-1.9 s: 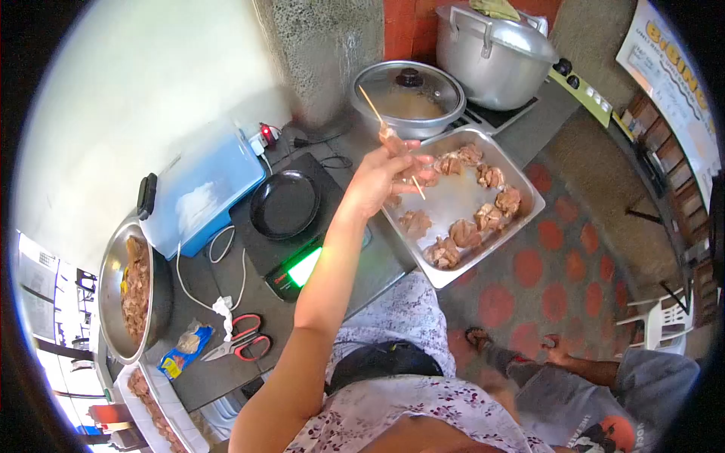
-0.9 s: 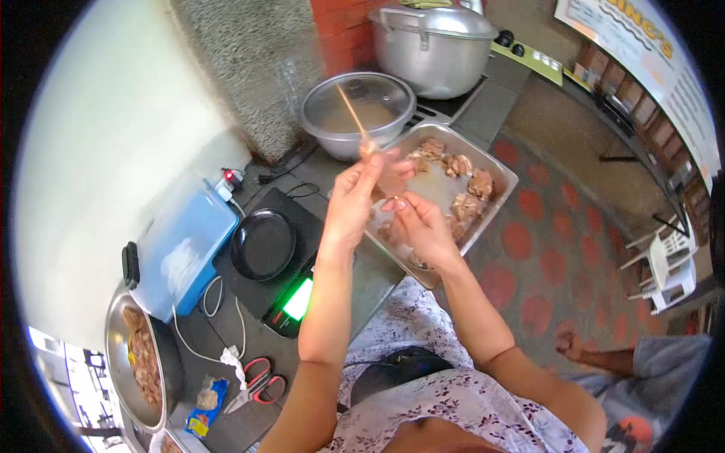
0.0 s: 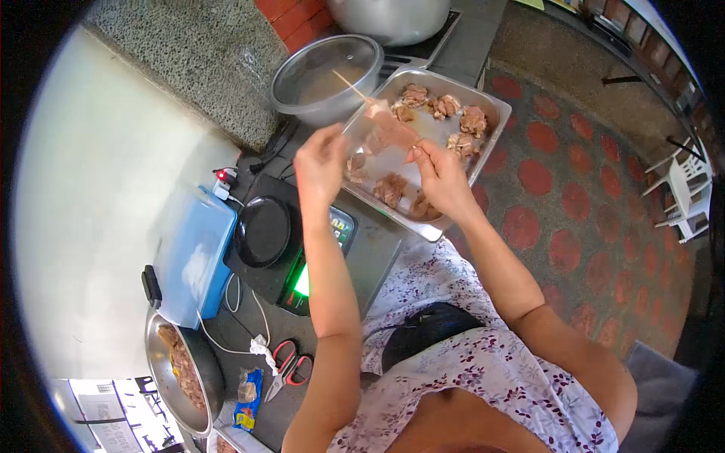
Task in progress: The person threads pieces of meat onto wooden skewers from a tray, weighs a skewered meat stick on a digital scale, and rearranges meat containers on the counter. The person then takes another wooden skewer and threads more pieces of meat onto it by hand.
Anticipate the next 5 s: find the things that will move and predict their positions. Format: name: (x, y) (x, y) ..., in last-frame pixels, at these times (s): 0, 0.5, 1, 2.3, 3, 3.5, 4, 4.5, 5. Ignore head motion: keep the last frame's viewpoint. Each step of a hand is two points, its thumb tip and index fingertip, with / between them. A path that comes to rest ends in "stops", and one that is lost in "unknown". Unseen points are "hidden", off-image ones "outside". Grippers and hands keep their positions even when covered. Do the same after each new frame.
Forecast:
wooden skewer with meat: (391, 127) (405, 130) (413, 135) (450, 175) (420, 125) (435, 163) (436, 175) stops
small raw meat piece: (356, 165) (355, 164) hidden (378, 137) (379, 137) (372, 138) stops
left hand: (349, 136)/(347, 122) (361, 149)/(354, 142) (367, 155)/(366, 147) (377, 121)/(378, 117) (388, 132)/(385, 128) (357, 115)/(371, 116) (361, 114)/(373, 116) (368, 117)/(378, 118) (366, 112)/(373, 114)
right hand: (417, 148)/(414, 158) (433, 155)/(428, 156) (434, 160)/(426, 157) (479, 205)/(475, 205) (446, 161)/(441, 155) (465, 185)/(462, 190) (464, 202)/(462, 206) stops

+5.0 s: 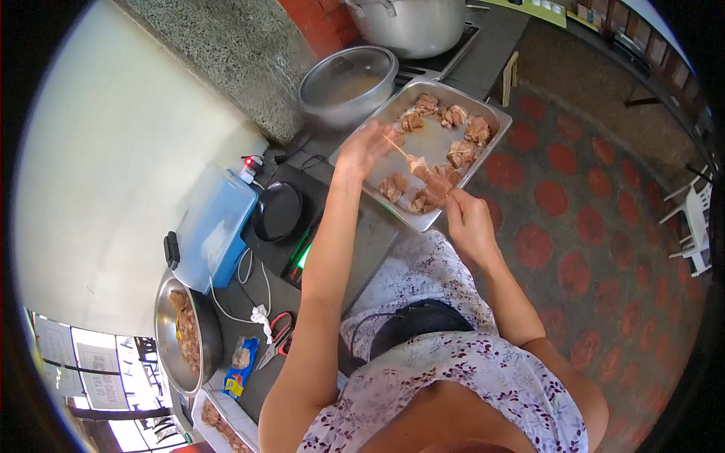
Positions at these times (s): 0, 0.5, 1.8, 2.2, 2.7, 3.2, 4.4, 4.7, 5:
wooden skewer with meat: (426, 174) (425, 175) (428, 170) (425, 175) (421, 174) (421, 172) (402, 180) stops
small raw meat piece: (376, 142) (376, 141) (371, 148) (383, 137) (378, 140) (381, 136) (374, 124) (376, 122) (372, 119)
left hand: (374, 117)/(381, 120) (375, 117)/(380, 119) (380, 127)/(386, 130) (376, 113)/(392, 117) (377, 116)/(387, 116) (375, 115)/(385, 113) (365, 101)/(371, 101) (369, 103)/(376, 102) (366, 105)/(377, 105)
right hand: (449, 197)/(450, 202) (449, 197)/(449, 203) (455, 192)/(453, 195) (447, 196)/(440, 200) (442, 197)/(436, 200) (444, 194)/(439, 195) (384, 129)/(380, 127) stops

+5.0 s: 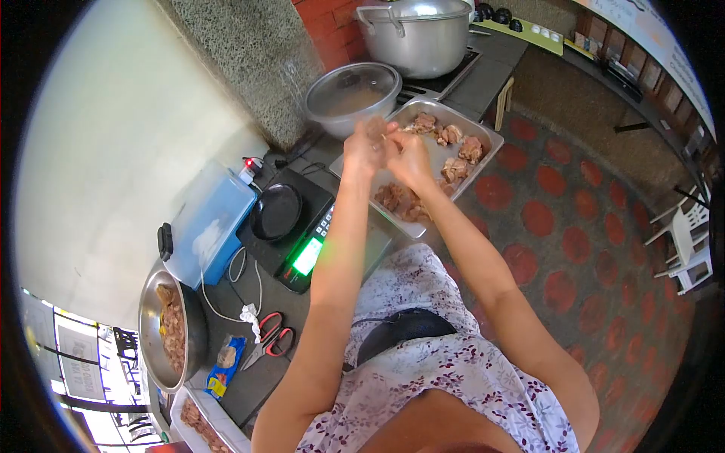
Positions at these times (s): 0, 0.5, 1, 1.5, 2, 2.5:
wooden skewer with meat: (400, 189) (396, 191) (399, 188) (404, 160) (397, 163) (393, 161)
left hand: (372, 116)/(382, 117) (374, 120)/(381, 123) (366, 115)/(377, 119) (358, 101)/(375, 103) (372, 115)/(379, 119) (362, 103)/(372, 102)
right hand: (390, 138)/(387, 138) (388, 137)/(387, 139) (381, 140)/(381, 144) (383, 129)/(379, 131) (384, 128)/(382, 132) (413, 163)/(409, 179)

